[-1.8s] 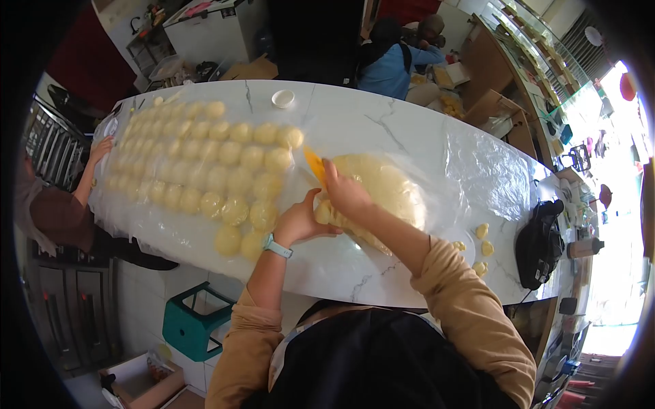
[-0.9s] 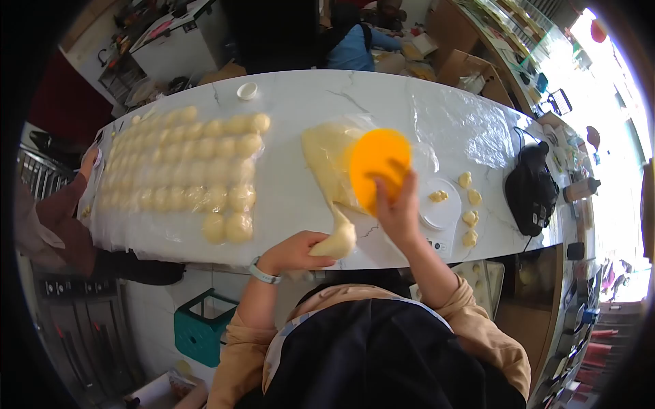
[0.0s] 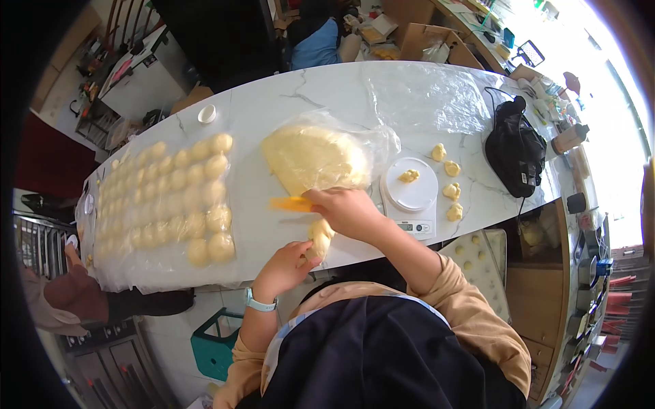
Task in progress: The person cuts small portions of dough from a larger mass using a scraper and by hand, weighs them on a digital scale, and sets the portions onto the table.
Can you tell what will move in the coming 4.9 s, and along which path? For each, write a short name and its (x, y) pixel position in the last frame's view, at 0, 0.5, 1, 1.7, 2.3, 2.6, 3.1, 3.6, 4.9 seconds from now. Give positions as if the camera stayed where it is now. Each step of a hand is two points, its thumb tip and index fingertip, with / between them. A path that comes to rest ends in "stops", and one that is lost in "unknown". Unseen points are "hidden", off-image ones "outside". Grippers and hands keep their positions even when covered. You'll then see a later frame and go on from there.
orange plastic dough scraper: (294, 204) (423, 173) (457, 182) (485, 202) (349, 223) (308, 227) (402, 213) (485, 242) (460, 197)
long strip of dough: (320, 238) (364, 230) (352, 236) (352, 236) (339, 239) (346, 219) (364, 229) stops
left hand: (319, 259)/(308, 240) (362, 243)/(359, 219) (369, 175)/(348, 143) (312, 164)/(295, 147) (335, 261)/(318, 245) (317, 254)/(311, 248) (343, 225)/(338, 222) (375, 216)/(365, 196) (404, 204)/(399, 197)
right hand: (319, 209)/(312, 198) (426, 186)/(433, 175) (460, 193)/(467, 183) (485, 211)/(491, 206) (366, 234)/(367, 221) (322, 242)/(323, 224) (397, 227)/(412, 215) (480, 248)/(493, 244) (455, 213)/(469, 202)

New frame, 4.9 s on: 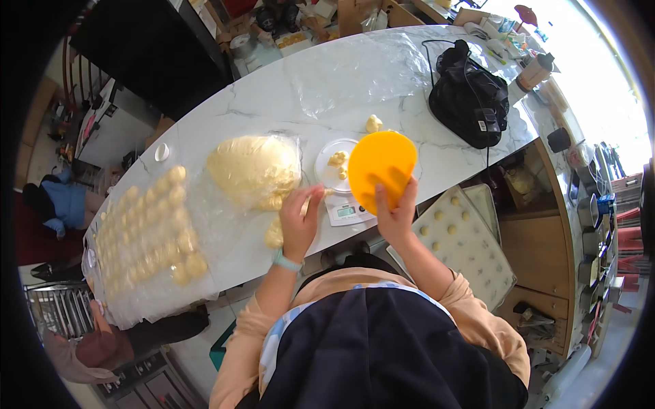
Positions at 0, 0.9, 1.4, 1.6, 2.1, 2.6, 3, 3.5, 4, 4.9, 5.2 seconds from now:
orange plastic dough scraper: (382, 170) (418, 179) (378, 180) (391, 186) (312, 223) (416, 187) (436, 191) (448, 189) (469, 203) (253, 222) (269, 240)
long strip of dough: (275, 233) (275, 233) (275, 233) (275, 233) (275, 233) (275, 233) (275, 233) (275, 233) (275, 233) (275, 236) (287, 222)
small dough portion: (338, 158) (338, 158) (338, 158) (338, 158) (338, 158) (338, 158) (338, 158) (338, 158) (355, 115) stops
left hand: (320, 193)/(317, 187) (344, 188)/(339, 173) (338, 187)/(334, 170) (323, 220)/(323, 205) (305, 241)/(296, 238) (319, 198)/(317, 188) (312, 213)/(308, 208) (324, 202)/(319, 188) (353, 113)/(359, 108) (281, 249)/(265, 238) (276, 256)/(263, 250)
right hand: (380, 188)/(394, 171) (415, 194)/(430, 182) (379, 198)/(394, 180) (383, 206)/(400, 186) (323, 241)/(324, 222) (412, 202)/(430, 189) (433, 202)/(449, 192) (444, 200)/(458, 189) (464, 213)/(479, 205) (272, 234)/(264, 214) (286, 253)/(278, 238)

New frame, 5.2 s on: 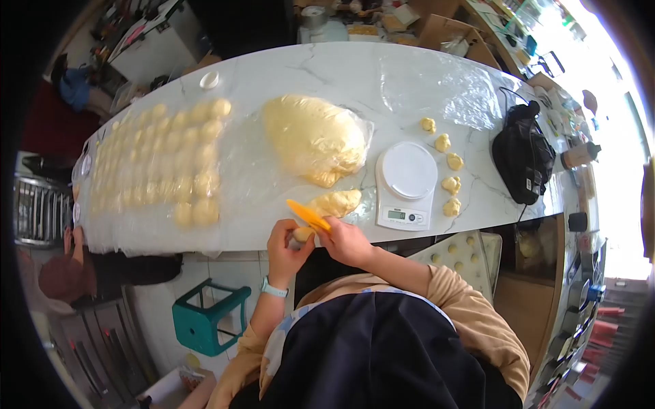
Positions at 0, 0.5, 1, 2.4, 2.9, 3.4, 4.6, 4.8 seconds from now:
orange plastic dough scraper: (309, 216) (456, 215) (371, 219) (312, 228) (317, 228) (324, 223) (416, 187) (313, 201)
long strip of dough: (334, 204) (334, 204) (334, 204) (334, 204) (334, 204) (334, 204) (334, 204) (345, 196)
clear plastic sheet: (438, 90) (438, 90) (438, 90) (438, 90) (443, 86) (436, 105) (429, 113) (429, 113)
small dough portion: (452, 207) (452, 207) (452, 207) hidden (462, 141) stops
small dough portion: (451, 185) (451, 185) (451, 185) (447, 123) stops
small dough portion: (302, 234) (409, 163) stops
left hand: (310, 235)/(299, 224) (411, 174)/(411, 145) (348, 188)/(360, 184) (274, 208)/(287, 203) (279, 205)/(291, 202) (289, 199)/(301, 197) (328, 228)/(307, 208) (316, 227)/(307, 219)
right hand: (322, 236)/(321, 217) (448, 229)/(465, 222) (454, 216)/(456, 206) (450, 127)/(446, 117) (459, 92)/(459, 91) (424, 105)/(422, 103) (419, 199)/(424, 181) (326, 212)/(325, 190)

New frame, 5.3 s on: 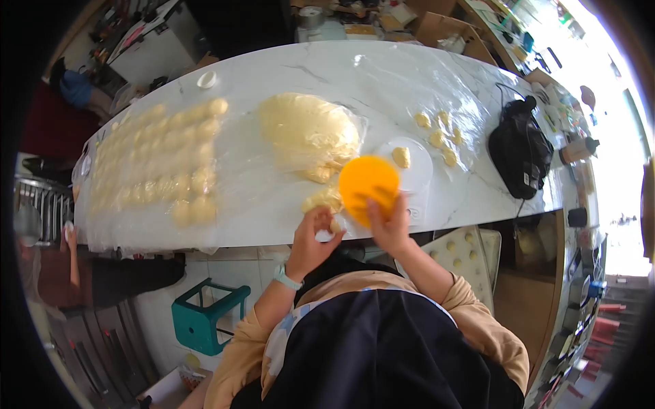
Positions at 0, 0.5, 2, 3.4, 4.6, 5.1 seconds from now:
orange plastic dough scraper: (369, 189) (480, 215) (360, 196) (481, 209) (488, 238) (466, 194)
small dough portion: (401, 156) (401, 156) (401, 156) (401, 156) (408, 101) (410, 101)
tiny dough piece: (334, 225) (389, 160) hidden hidden hidden hidden
left hand: (341, 230)/(331, 218) (366, 169)/(365, 165) (354, 229)/(352, 222) (392, 172)/(390, 162) (402, 110)/(399, 99) unknown
right hand: (370, 203)/(382, 185) (479, 221)/(491, 217) (369, 216)/(374, 199) (482, 211)/(491, 208) (490, 240)/(501, 234) unknown

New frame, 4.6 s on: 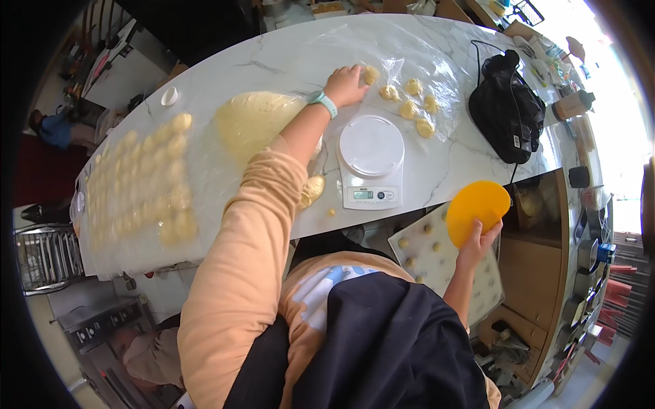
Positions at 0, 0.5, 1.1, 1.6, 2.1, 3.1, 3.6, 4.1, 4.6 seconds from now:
orange plastic dough scraper: (477, 214) (448, 166) (448, 166) (448, 166) (448, 166) (448, 166) (448, 166) (447, 157) (316, 175)
long strip of dough: (311, 190) (311, 190) (311, 190) (311, 190) (311, 190) (311, 190) (311, 190) (311, 190) (286, 202)

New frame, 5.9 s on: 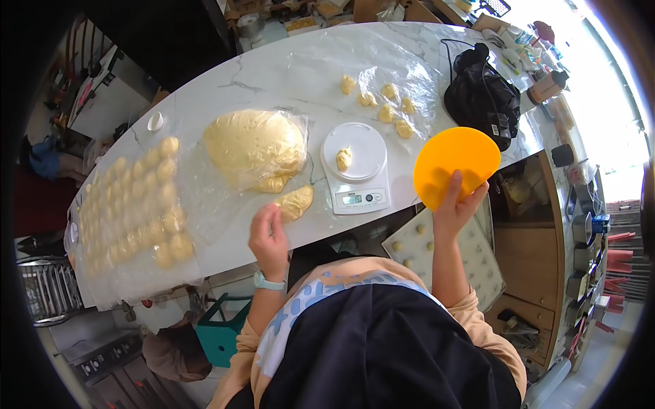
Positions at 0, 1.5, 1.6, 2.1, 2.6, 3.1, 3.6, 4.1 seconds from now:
orange plastic dough scraper: (455, 168) (440, 169) (456, 180) (456, 180) (448, 180) (409, 188) (333, 204) (444, 184)
long strip of dough: (294, 203) hidden hidden (307, 199) (304, 209) stops
tiny dough piece: hidden (360, 158) (360, 158) (360, 158) (360, 159) (323, 226) (300, 218) (349, 137)
left hand: (284, 215)/(282, 207) (319, 163)/(319, 153) (313, 185)/(305, 168) (309, 209)/(297, 183) (352, 175)/(349, 158) (328, 230)/(326, 221) (310, 213)/(304, 209) (328, 210)/(326, 205)
right hand: (458, 175)/(467, 171) (442, 177)/(453, 171) (459, 186)/(467, 181) (460, 186)/(467, 182) (452, 187)/(460, 182) (408, 199)/(421, 187) (340, 217)/(348, 204) (446, 190)/(455, 184)

